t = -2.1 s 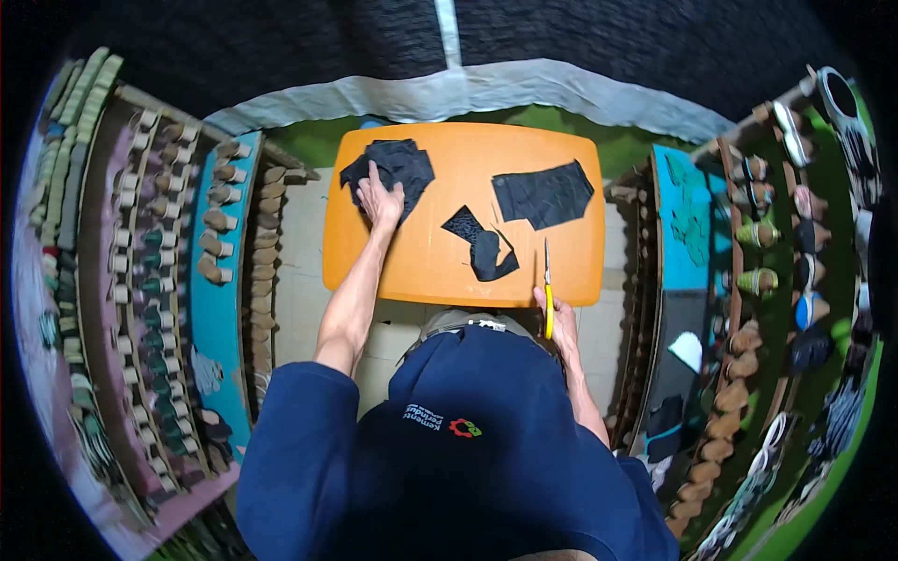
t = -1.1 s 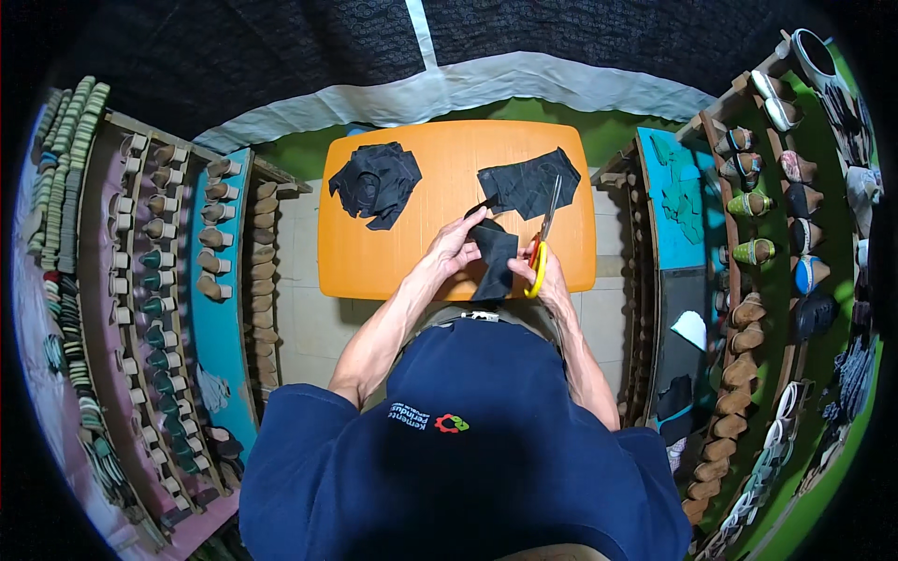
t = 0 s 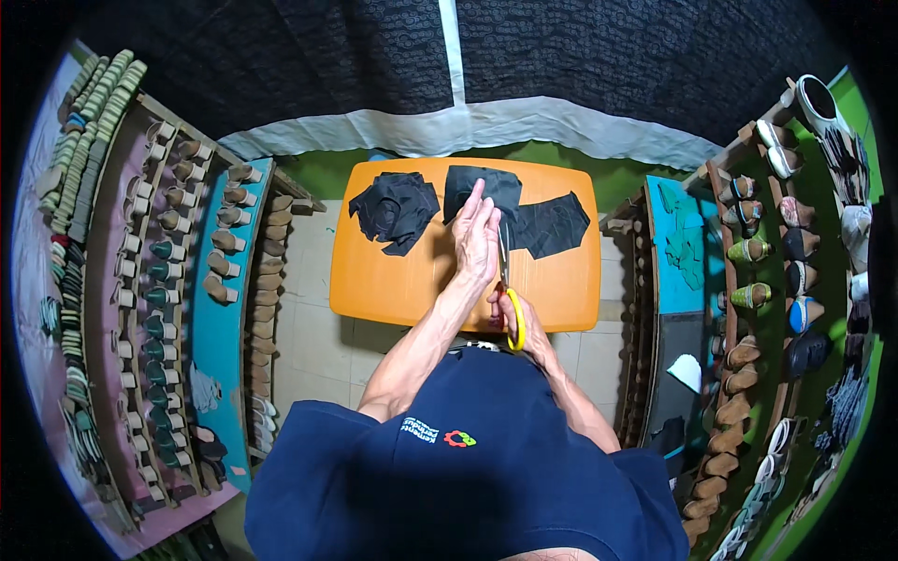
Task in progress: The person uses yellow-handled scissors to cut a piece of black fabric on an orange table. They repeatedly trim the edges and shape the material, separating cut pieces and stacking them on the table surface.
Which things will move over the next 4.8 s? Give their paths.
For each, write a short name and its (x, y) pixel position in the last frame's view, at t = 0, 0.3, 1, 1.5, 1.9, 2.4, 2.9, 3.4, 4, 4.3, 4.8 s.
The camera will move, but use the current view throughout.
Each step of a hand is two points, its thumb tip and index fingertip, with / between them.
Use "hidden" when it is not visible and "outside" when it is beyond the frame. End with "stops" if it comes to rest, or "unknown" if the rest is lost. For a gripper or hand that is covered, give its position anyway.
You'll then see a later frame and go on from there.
yellow-handled scissors: (508, 285) (509, 258) (506, 254) (509, 254) (513, 257) (516, 260) (511, 257) (513, 251) (511, 248) (507, 256) (510, 258)
left hand: (488, 203)/(478, 182) (491, 212)/(477, 191) (489, 216)/(473, 196) (489, 214)/(473, 195) (488, 214)/(476, 193) (485, 212)/(478, 192) (491, 212)/(483, 193) (493, 214)/(486, 195) (497, 213)/(485, 197) (483, 205)/(474, 194) (488, 219)/(481, 200)
right hand: (499, 293)/(495, 302) (502, 265)/(495, 286) (504, 256)/(493, 286) (504, 259)/(498, 285) (506, 261)/(509, 288) (507, 264)/(517, 292) (505, 262)/(507, 287) (506, 257)/(513, 281) (508, 251)/(503, 284) (499, 261)/(499, 287) (499, 266)/(506, 286)

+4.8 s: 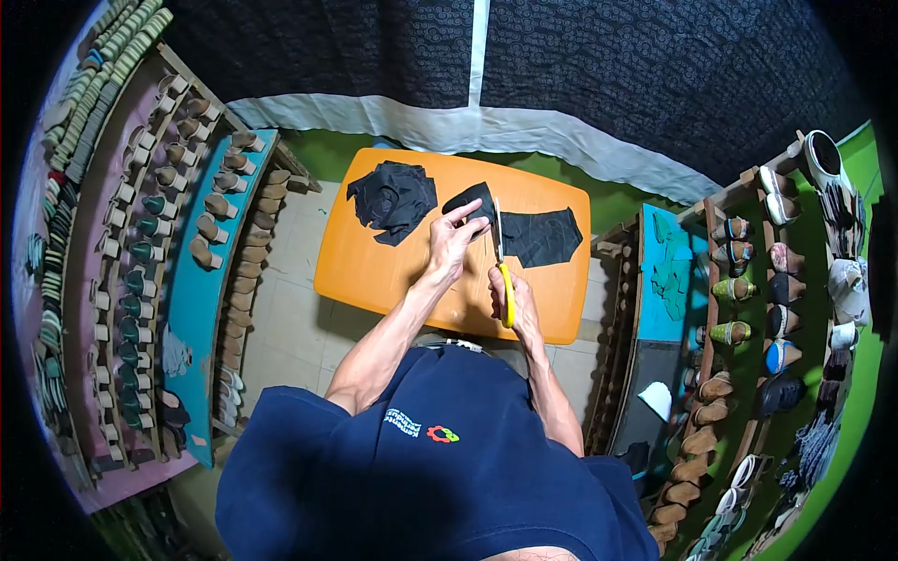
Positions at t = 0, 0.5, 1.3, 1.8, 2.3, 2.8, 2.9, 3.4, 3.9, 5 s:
yellow-handled scissors: (501, 262) (507, 277) (495, 292) (490, 284) (493, 284) (493, 279) (495, 277) (501, 278) (492, 294) (487, 286)
black fabric piece: (470, 205) (471, 214) (454, 214) (464, 222) (467, 227) (471, 227) (473, 229) (478, 233) (454, 237) (457, 246)
left hand: (485, 221)/(480, 201) (475, 219)/(469, 196) (467, 224)/(466, 202) (478, 239)/(478, 210) (480, 242)/(480, 214) (483, 243)/(481, 212) (485, 244)/(482, 214) (488, 246)/(487, 221) (458, 238)/(464, 232) (460, 251)/(467, 246)
right hand: (490, 268)/(493, 290) (498, 284)/(500, 307) (490, 300)/(487, 319) (481, 293)/(485, 313) (480, 294)/(485, 311) (480, 291)/(487, 310) (482, 289)/(488, 307) (488, 286)/(495, 310) (489, 302)/(482, 318) (482, 294)/(485, 315)

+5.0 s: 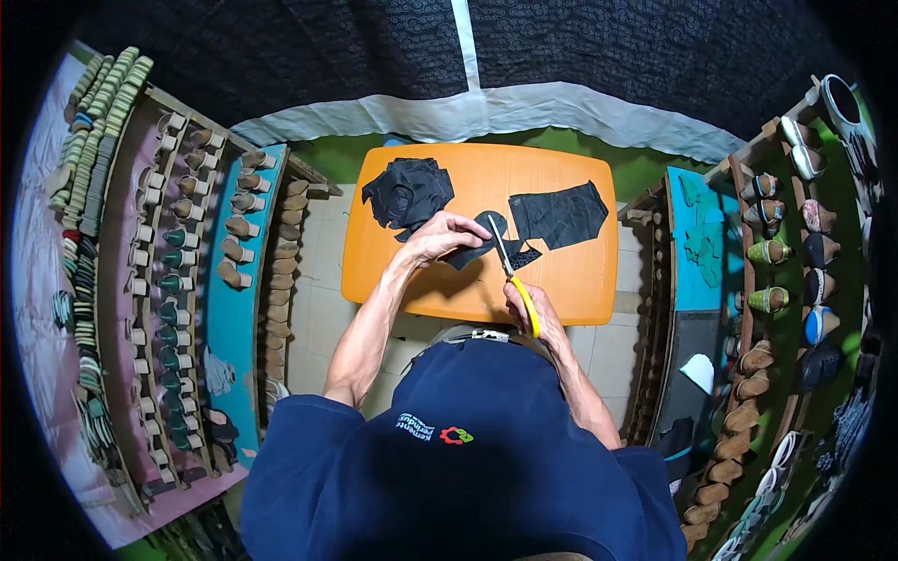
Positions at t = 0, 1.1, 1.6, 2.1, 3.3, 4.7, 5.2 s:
black fabric piece: (476, 238) (488, 240) (477, 239) (468, 242) (464, 208) (476, 231) (475, 233)
left hand: (479, 242)/(487, 236) (488, 240)/(492, 222) (481, 238)/(486, 216) (474, 240)/(481, 217) (481, 232)/(480, 200) (474, 225)/(476, 200) (472, 240)/(481, 212)
right hand: (506, 285)/(513, 306) (510, 275)/(516, 301) (507, 276)/(519, 303) (509, 281)/(526, 306) (501, 296)/(508, 310) (501, 299)/(522, 314) (502, 305)/(524, 321)

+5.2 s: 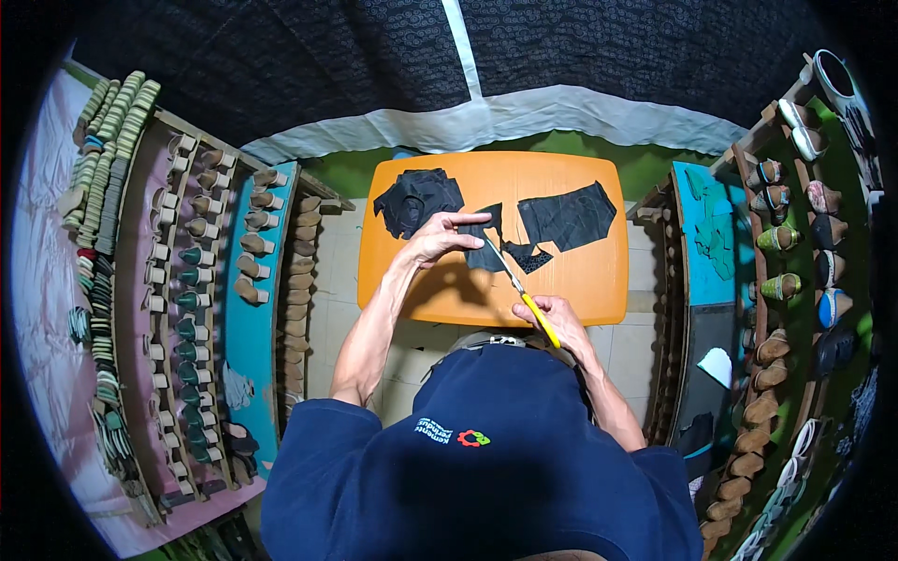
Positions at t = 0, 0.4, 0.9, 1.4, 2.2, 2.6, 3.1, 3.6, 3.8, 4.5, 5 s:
right hand: (514, 309)/(537, 323) (511, 302)/(525, 319) (512, 299)/(532, 320) (514, 297)/(530, 320) (518, 292)/(536, 318) (517, 290)/(534, 317) (516, 290)/(534, 316) (516, 288)/(530, 316) (518, 288)/(532, 316) stops

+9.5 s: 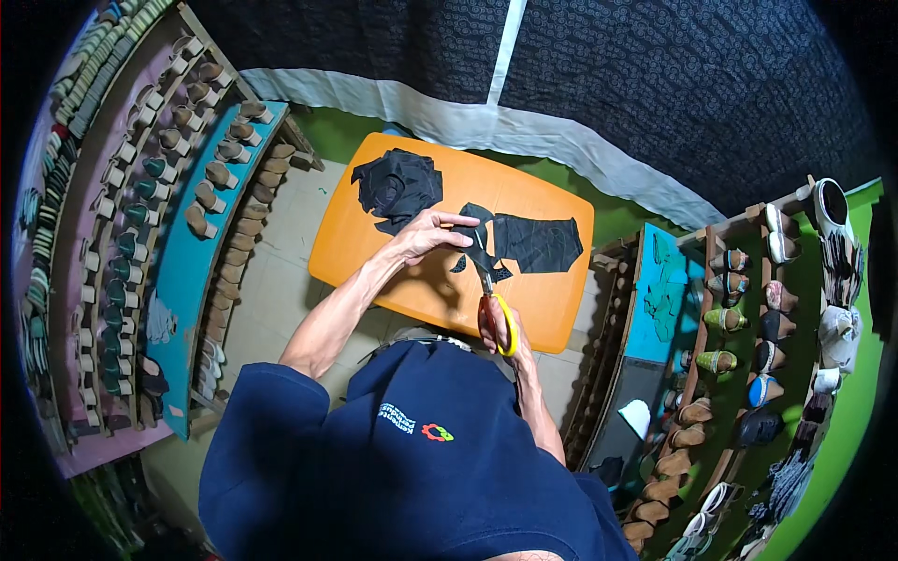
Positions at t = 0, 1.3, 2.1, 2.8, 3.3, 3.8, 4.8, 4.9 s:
yellow-handled scissors: (490, 290) (482, 283) (483, 282) (482, 283) (483, 286) (482, 287) (477, 328) (484, 330)
black fabric piece: (476, 237) (461, 223) (464, 233) (464, 237) (466, 245) (468, 255) (441, 263) (437, 257)
left hand: (468, 243)/(477, 224) (463, 233)/(468, 209) (467, 241)/(472, 219) (469, 243)/(471, 215) (470, 248)/(470, 220) (473, 255)/(472, 227) (443, 266)/(429, 231) (438, 257)/(421, 224)
right hand: (491, 297)/(489, 325) (480, 292)/(477, 316) (482, 287)/(478, 315) (473, 289)/(477, 314) (471, 292)/(478, 317) (467, 294)/(469, 312) (469, 342)/(489, 360) (474, 340)/(492, 358)

